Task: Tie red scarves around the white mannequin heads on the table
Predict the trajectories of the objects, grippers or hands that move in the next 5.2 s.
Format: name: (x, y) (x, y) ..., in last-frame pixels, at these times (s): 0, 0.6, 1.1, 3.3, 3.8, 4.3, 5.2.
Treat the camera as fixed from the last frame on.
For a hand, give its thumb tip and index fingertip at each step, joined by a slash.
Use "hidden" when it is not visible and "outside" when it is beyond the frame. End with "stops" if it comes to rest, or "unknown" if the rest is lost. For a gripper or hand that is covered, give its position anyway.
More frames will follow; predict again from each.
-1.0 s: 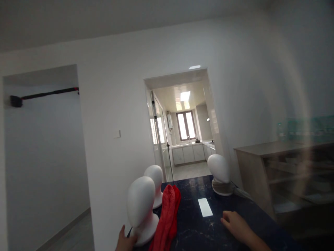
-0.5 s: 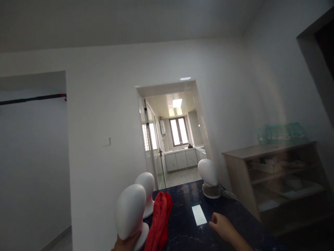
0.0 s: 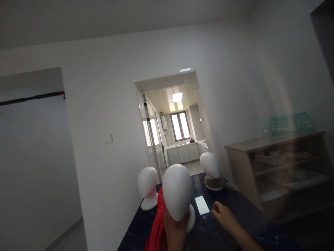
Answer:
white mannequin head: (177, 197) (186, 201) (184, 200) stops
red scarf: (158, 227) (158, 227) (158, 227) outside outside (192, 240) (185, 168)
left hand: (184, 211)/(174, 202) (195, 217)/(183, 209) unknown
right hand: (213, 211)/(213, 212) (213, 210)/(214, 213) (214, 210)/(215, 214) (179, 246)/outside outside (227, 232)/(208, 225) (198, 167)/(198, 170)

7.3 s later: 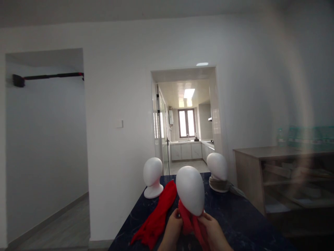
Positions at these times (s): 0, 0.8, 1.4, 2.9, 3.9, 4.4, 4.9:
left hand: (189, 220)/(186, 213) (191, 218)/(194, 214) (193, 217)/(194, 219) (193, 223)/(194, 215) unknown
right hand: (197, 216)/(196, 213) (196, 215)/(196, 212) (196, 218)/(194, 218) (198, 224)/(193, 222) (199, 227)/(193, 211) (198, 223)/(196, 214) (191, 230)/(195, 224)

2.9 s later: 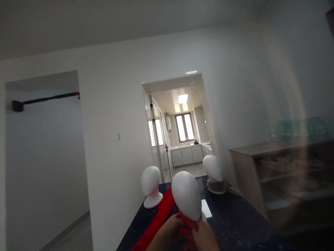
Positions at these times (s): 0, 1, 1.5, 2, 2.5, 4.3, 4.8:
red scarf: (188, 224) (185, 225) (184, 223) (184, 223) (182, 221) (186, 223) (192, 222)
right hand: (196, 229)/(192, 228) (197, 232)/(191, 217) (197, 228)/(194, 219) (191, 237)/(194, 229) outside/(175, 235) (192, 236)/(188, 228) (203, 225)/(201, 223)

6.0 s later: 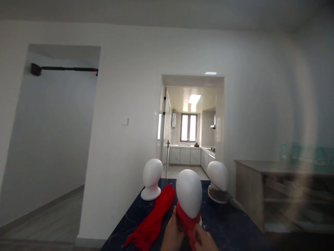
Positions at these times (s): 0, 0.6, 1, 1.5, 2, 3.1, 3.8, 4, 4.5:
left hand: (187, 228)/(178, 207) (180, 229)/(177, 206) (178, 229)/(175, 207) (179, 228)/(175, 207) (178, 228)/(176, 207) (178, 229)/(175, 208) (178, 229)/(176, 207) (178, 230)/(176, 207) (179, 225)/(175, 208)
right hand: (199, 249)/(195, 239) (199, 249)/(194, 238) (198, 248)/(194, 239) (199, 250)/(194, 238) (196, 248)/(194, 239) (196, 246)/(194, 240) (197, 249)/(195, 238) (194, 246)/(194, 238) (197, 227)/(198, 232)

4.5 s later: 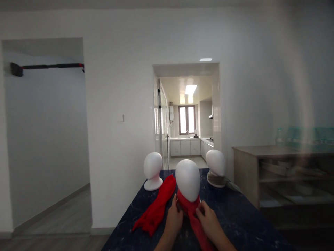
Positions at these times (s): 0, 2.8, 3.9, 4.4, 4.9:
white mannequin head: (188, 183) (230, 181) stops
red scarf: (190, 210) (229, 202) (237, 207) stops
left hand: (180, 209)/(176, 195) (189, 217)/(189, 210) (156, 188)/(147, 184) (157, 180)/(148, 178) (158, 174)/(154, 173)
right hand: (196, 209)/(197, 214) (229, 192)/(238, 187) (194, 216)/(192, 215) unknown

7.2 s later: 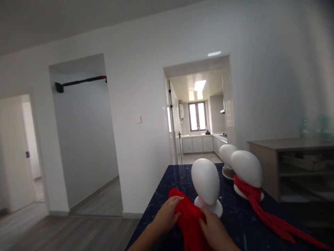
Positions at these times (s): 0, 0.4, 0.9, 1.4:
red scarf: (189, 217) (194, 215) (186, 215) (194, 205)
left hand: (177, 215)/(185, 198) (182, 210)/(191, 199) (172, 201)/(172, 198) (167, 184)/(167, 182)
right hand: (201, 220)/(197, 215) (204, 213)/(202, 213) (200, 242)/(195, 234) (229, 219)/(226, 227)

